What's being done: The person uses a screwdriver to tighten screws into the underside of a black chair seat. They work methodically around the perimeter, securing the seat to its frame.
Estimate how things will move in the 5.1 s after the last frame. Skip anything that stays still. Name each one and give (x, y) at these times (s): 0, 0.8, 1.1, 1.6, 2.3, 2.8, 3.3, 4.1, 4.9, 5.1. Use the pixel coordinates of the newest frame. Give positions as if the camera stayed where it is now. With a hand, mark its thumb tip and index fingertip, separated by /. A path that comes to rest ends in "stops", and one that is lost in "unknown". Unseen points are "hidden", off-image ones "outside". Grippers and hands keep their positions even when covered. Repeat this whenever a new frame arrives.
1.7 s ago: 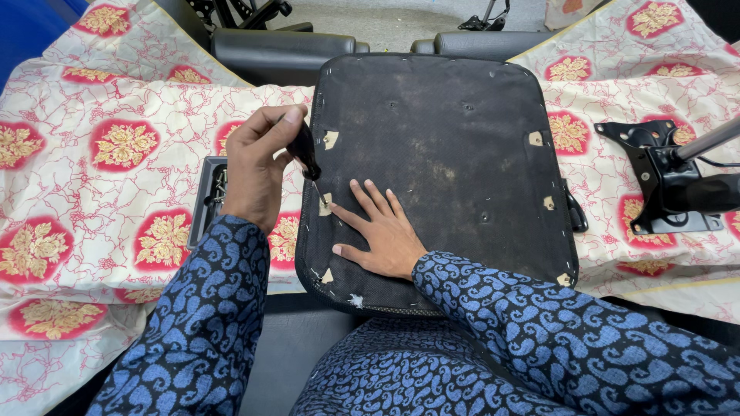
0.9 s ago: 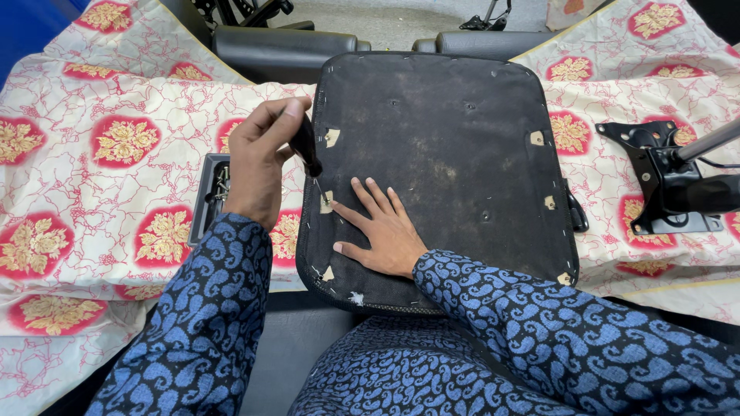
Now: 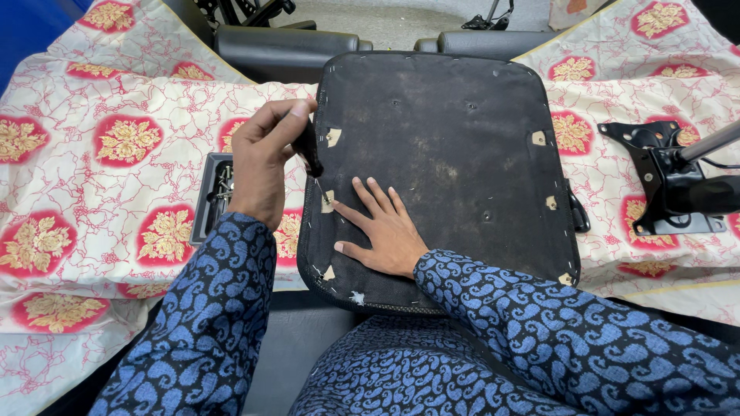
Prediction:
black-handled screwdriver: (310, 155) (300, 152) (309, 162) (293, 157) (304, 164) (305, 154) (308, 165) (311, 162) (315, 157) (309, 163)
left hand: (300, 111)/(311, 108) (263, 91)/(302, 100) (313, 117)/(301, 120) (250, 87)/(293, 106) (296, 124)/(294, 123) (274, 96)/(309, 106) (301, 117)/(301, 125) (312, 116)/(303, 118) (313, 109)/(314, 110) (312, 118)/(293, 119)

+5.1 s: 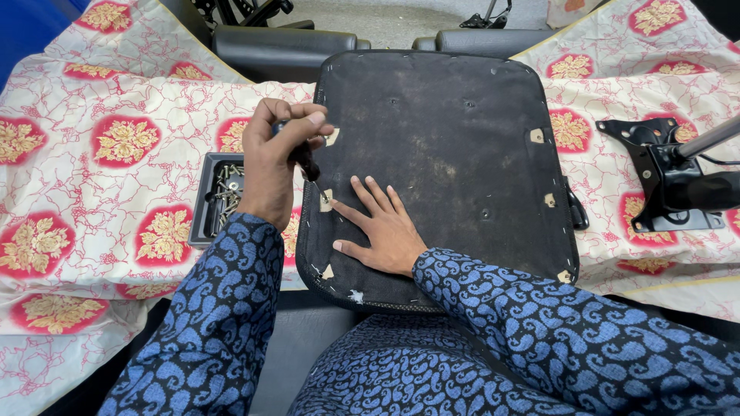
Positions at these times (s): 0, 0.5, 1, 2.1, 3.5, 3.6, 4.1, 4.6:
left hand: (310, 119)/(291, 119) (271, 99)/(315, 107) (294, 115)/(291, 121) (295, 116)/(296, 122) (291, 99)/(325, 108) (313, 108)/(327, 115) (298, 105)/(311, 112) (325, 121)/(315, 117)

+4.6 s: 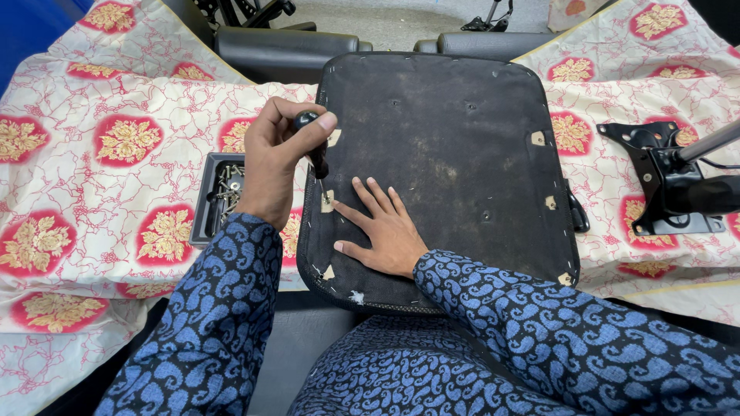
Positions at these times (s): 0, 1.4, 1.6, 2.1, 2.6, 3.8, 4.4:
black-handled screwdriver: (318, 158) (312, 155) (317, 154) (307, 158) (316, 158) (303, 158) (310, 160)
left hand: (326, 121)/(317, 117) (279, 93)/(328, 109) (308, 104)/(327, 111) (308, 103)/(313, 113) (321, 112)/(320, 115) (298, 104)/(301, 115) (312, 114)/(308, 115)

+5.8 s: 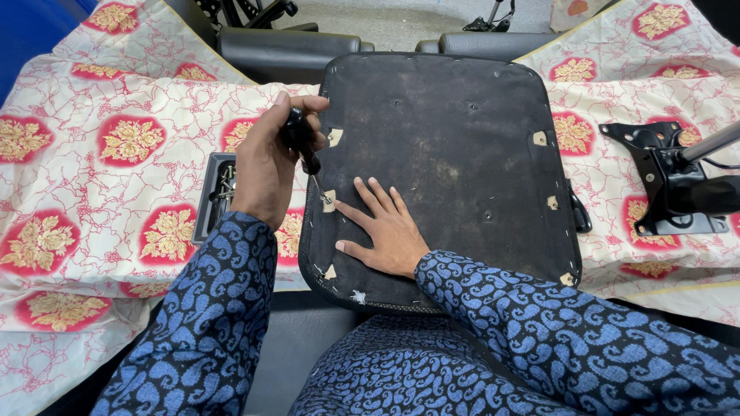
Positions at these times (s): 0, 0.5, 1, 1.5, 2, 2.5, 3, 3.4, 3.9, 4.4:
black-handled screwdriver: (308, 154) (306, 161) (311, 154) (305, 158) (307, 157) (303, 154) (311, 158) (305, 170) (276, 154) (330, 177)
left hand: (275, 96)/(321, 108) (308, 112)/(298, 114) (288, 99)/(316, 113) (302, 105)/(307, 113) (305, 110)/(304, 114) (266, 91)/(314, 101) (310, 114)/(302, 115) (293, 113)/(299, 130) (272, 92)/(261, 97) (341, 198)/(338, 183)

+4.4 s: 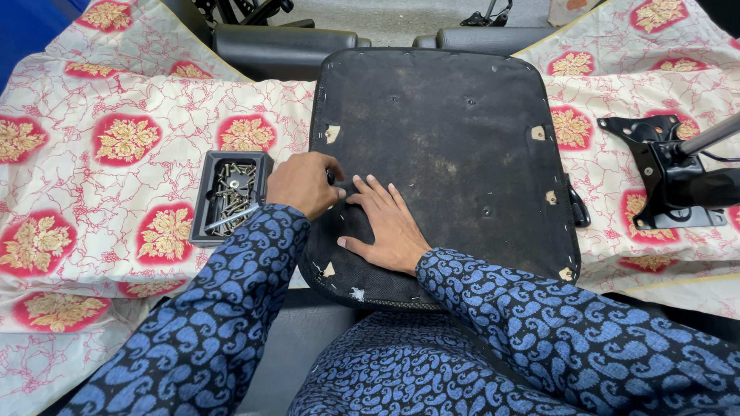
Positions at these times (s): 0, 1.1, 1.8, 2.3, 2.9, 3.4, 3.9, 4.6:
black-handled screwdriver: (330, 176) (330, 186) (329, 187) (330, 187) (347, 182) (344, 184) (314, 176) (219, 158)
left hand: (341, 196)/(338, 181) (327, 195)/(330, 190) (326, 199)/(333, 196) (328, 196)/(330, 189) (370, 199)/(355, 193) (368, 206)/(360, 196) (339, 191)/(331, 186) (245, 163)/(230, 172)
right hand: (342, 243)/(351, 200) (344, 243)/(349, 200) (344, 242)/(349, 200) (344, 242)/(349, 200) (352, 219)/(353, 199) (365, 209)/(355, 205) (362, 211)/(356, 200) (360, 213)/(358, 202)

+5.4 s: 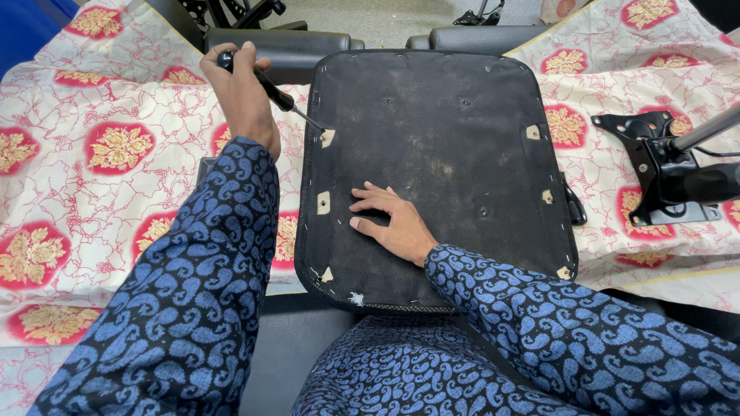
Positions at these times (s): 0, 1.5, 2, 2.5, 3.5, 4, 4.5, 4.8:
black-handled screwdriver: (275, 94) (286, 96) (288, 96) (293, 96) (302, 95) (313, 93) (300, 98) (301, 96)
left hand: (248, 51)/(235, 48) (273, 50)/(262, 44) (275, 48)/(264, 44) (281, 48)/(273, 45) (285, 38)/(299, 53) (311, 51)/(305, 55) (278, 41)/(301, 52) (285, 46)/(299, 54)
right hand: (354, 223)/(352, 213) (354, 225)/(352, 215) (354, 225)/(352, 214) (353, 225)/(351, 215) (354, 227)/(352, 218) (355, 228)/(352, 219) (367, 221)/(367, 181) (366, 221)/(367, 182)

